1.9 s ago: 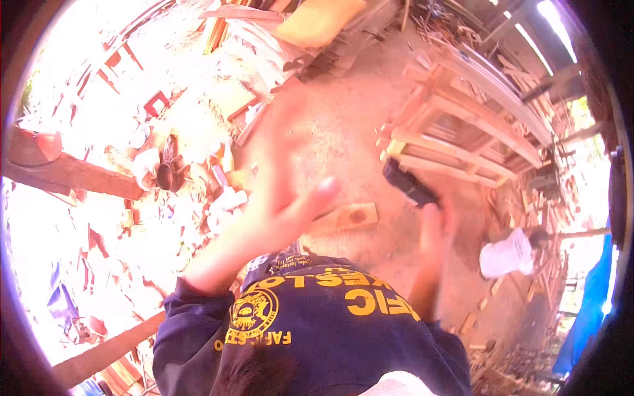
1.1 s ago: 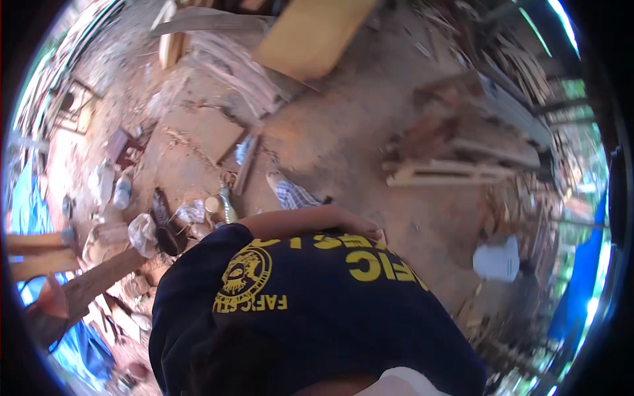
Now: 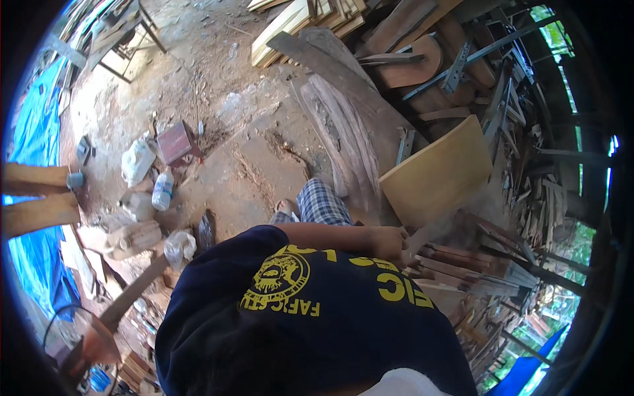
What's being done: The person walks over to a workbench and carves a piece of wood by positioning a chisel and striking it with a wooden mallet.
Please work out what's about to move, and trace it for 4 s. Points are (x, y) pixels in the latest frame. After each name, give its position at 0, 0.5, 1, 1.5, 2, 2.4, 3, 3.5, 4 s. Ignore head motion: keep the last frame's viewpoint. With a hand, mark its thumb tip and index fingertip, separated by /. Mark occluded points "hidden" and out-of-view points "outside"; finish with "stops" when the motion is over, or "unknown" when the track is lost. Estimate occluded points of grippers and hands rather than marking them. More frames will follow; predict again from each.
left hand: (395, 266)/(393, 262) outside unknown
right hand: (402, 266)/(395, 269) (339, 96)/(334, 105) outside outside outside outside outside outside outside

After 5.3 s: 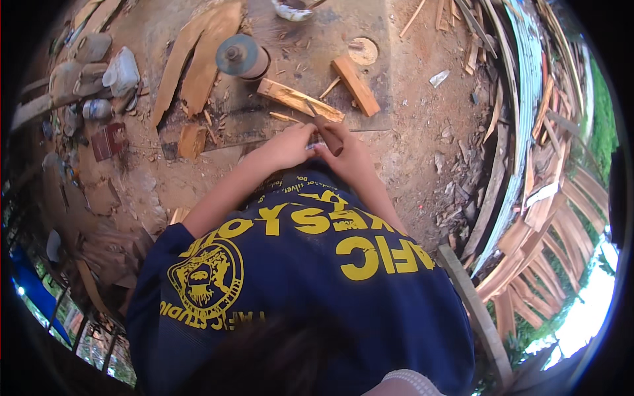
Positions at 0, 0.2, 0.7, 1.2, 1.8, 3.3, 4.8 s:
chisel with brown wooden handle: (327, 136) (334, 129) (325, 134) (346, 128) (357, 127) (289, 100) (363, 106)
rectangular wooden block mallet: (356, 85) (356, 85) (357, 86) (366, 106) (454, 185) (405, 159) (404, 159)
curved rough piece of wood: (300, 101) (300, 101) (300, 101) (300, 101) (300, 101) (303, 95) (314, 73)
left hand: (318, 154)/(316, 139) (332, 139)/(327, 104) (328, 145)/(340, 132) (360, 142)/(370, 133) (367, 138)/(374, 130) (306, 95)/(308, 90) (381, 117)/(384, 111)
right hand: (322, 147)/(333, 127) (332, 138)/(349, 119) (360, 105)/(372, 98) (366, 130)/(378, 124) (448, 178)/(434, 173) (410, 163)/(402, 165) (413, 164)/(395, 158)

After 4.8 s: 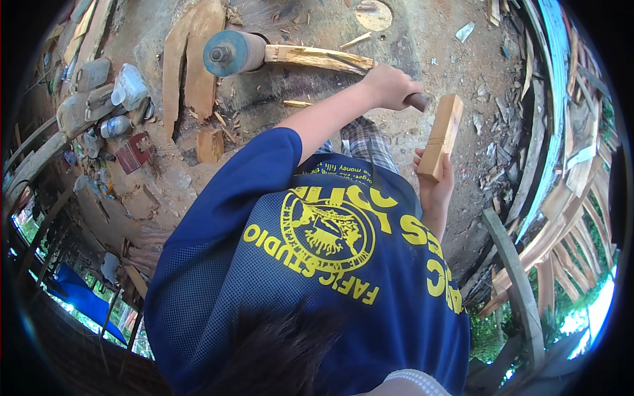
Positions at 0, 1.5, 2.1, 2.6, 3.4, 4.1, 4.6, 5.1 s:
chisel with brown wooden handle: (386, 85) (394, 65) (390, 70) (386, 74) (389, 67) (332, 65) (300, 54) (289, 89)
rectangular wooden block mallet: (441, 138) (441, 98) (497, 110) (481, 106) (444, 91) (440, 111) (378, 92) (376, 105)
left hand: (408, 101)/(410, 92) (414, 78)/(410, 72) (406, 79)/(404, 74) (402, 85)/(402, 82) (408, 80)/(407, 76) (361, 66)/(350, 58) (316, 49)/(305, 45) (298, 92)/(290, 86)
right hand: (449, 156)/(430, 147) (448, 111)/(441, 113) (499, 123)/(490, 123) (488, 116)/(479, 120) (451, 105)/(444, 110) (447, 121)/(439, 126) (381, 114)/(391, 94) (374, 124)/(383, 106)

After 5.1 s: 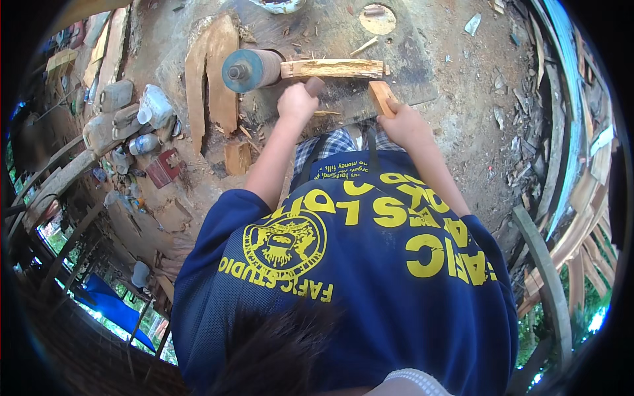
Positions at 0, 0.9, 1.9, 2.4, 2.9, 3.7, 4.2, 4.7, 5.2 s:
chisel with brown wooden handle: (305, 95) (429, 90) (434, 68) (432, 65) (436, 64) (429, 64) (398, 83) (351, 95) (300, 96)
rectangular wooden block mallet: (384, 101) (476, 145) (469, 148) (470, 143) (485, 91) (476, 86) (504, 130) (465, 125) (440, 122)
curved rough piece of wood: (332, 68) (332, 68) (332, 68) (332, 68) (332, 68) (332, 68) (332, 68) (351, 75) (348, 76)
left hand: (314, 97)/(307, 93) (453, 107)/(452, 101) (457, 79)/(455, 73) (456, 76)/(455, 71) (458, 77)/(455, 71) (447, 74)/(444, 70) (431, 90)/(426, 78) (369, 96)/(359, 63) (316, 97)/(302, 77)
right hand: (384, 118)/(392, 102) (477, 146)/(474, 148) (473, 152)/(473, 152) (477, 146)/(472, 147) (508, 109)/(501, 110) (492, 105)/(488, 105) (511, 138)/(500, 137) (472, 134)/(470, 128) (449, 129)/(447, 120)

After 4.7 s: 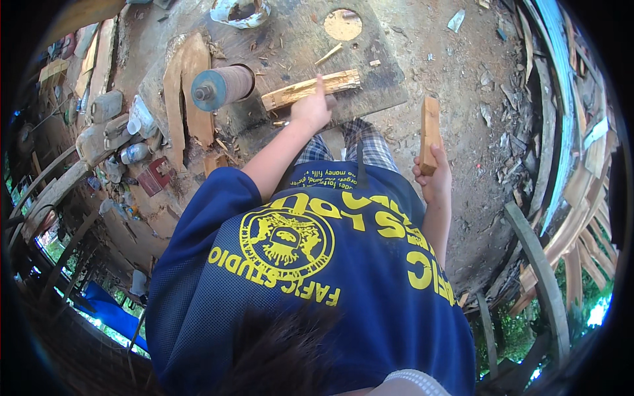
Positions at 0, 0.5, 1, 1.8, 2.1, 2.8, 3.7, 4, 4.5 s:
chisel with brown wooden handle: (309, 111) (261, 114) (254, 130) (237, 130) (235, 124) (216, 165) (251, 109) (245, 119) (316, 96)
rectangular wooden block mallet: (429, 135) (401, 134) (393, 139) (389, 141) (390, 144) (410, 159) (382, 143) (377, 140) (380, 130)
curved rough piece of wood: (311, 88) (310, 89) (306, 94) (307, 96) (307, 96) (307, 96) (293, 75) (290, 82) (279, 73)
left hand: (327, 110)/(316, 76) (276, 114)/(261, 95) (269, 128)/(252, 113) (244, 124)/(234, 93) (243, 123)/(230, 89) (226, 156)/(221, 149) (276, 86)/(270, 78) (268, 91)/(266, 85) (349, 102)/(352, 99)
right hand: (435, 146)/(436, 136) (408, 143)/(410, 130) (397, 146)/(401, 132) (393, 148)/(399, 132) (393, 153)/(399, 138) (412, 167)/(416, 152) (385, 151)/(392, 136) (379, 147)/(386, 132) (380, 139)/(389, 129)

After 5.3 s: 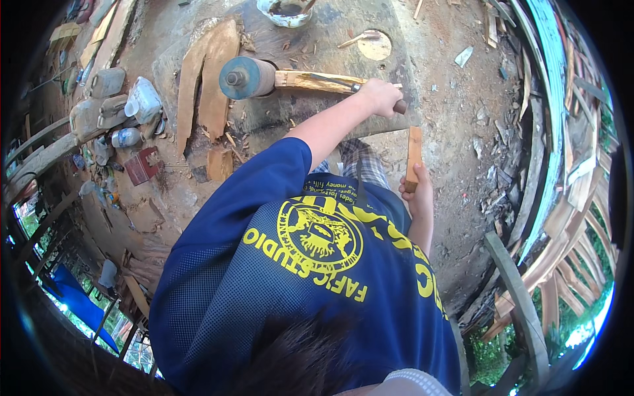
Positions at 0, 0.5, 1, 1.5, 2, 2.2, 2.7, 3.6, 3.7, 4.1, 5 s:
chisel with brown wooden handle: (365, 92) (363, 87) (361, 87) (359, 72) (362, 59) (359, 62) (358, 81) (356, 93) (367, 94) (342, 111) (286, 123)
rectangular wooden block mallet: (413, 158) (422, 159) (422, 117) (509, 149) (418, 64) (499, 50) (498, 100) (481, 130) (476, 144) (461, 140) (341, 101)
curved rough piece of wood: (320, 81) (320, 81) (320, 81) (320, 81) (320, 81) (320, 81) (320, 81) (320, 81) (320, 81) (320, 81) (325, 110)
left hand: (390, 112)/(391, 105) (392, 102)/(391, 94) (390, 103)/(389, 97) (394, 81)/(389, 72) (400, 63)/(395, 57) (394, 61)/(389, 57) (389, 89)/(388, 84) (388, 109)/(386, 101) (392, 112)/(390, 103) (371, 133)/(373, 124) (312, 108)/(297, 103)
right hand: (416, 166)/(416, 161) (430, 167)/(428, 164) (443, 133)/(439, 130) (511, 157)/(502, 148) (439, 69)/(438, 76) (499, 55)/(487, 60) (497, 104)/(485, 105) (474, 133)/(465, 135) (456, 137)/(456, 136) (459, 141)/(450, 144) (347, 122)/(347, 96)

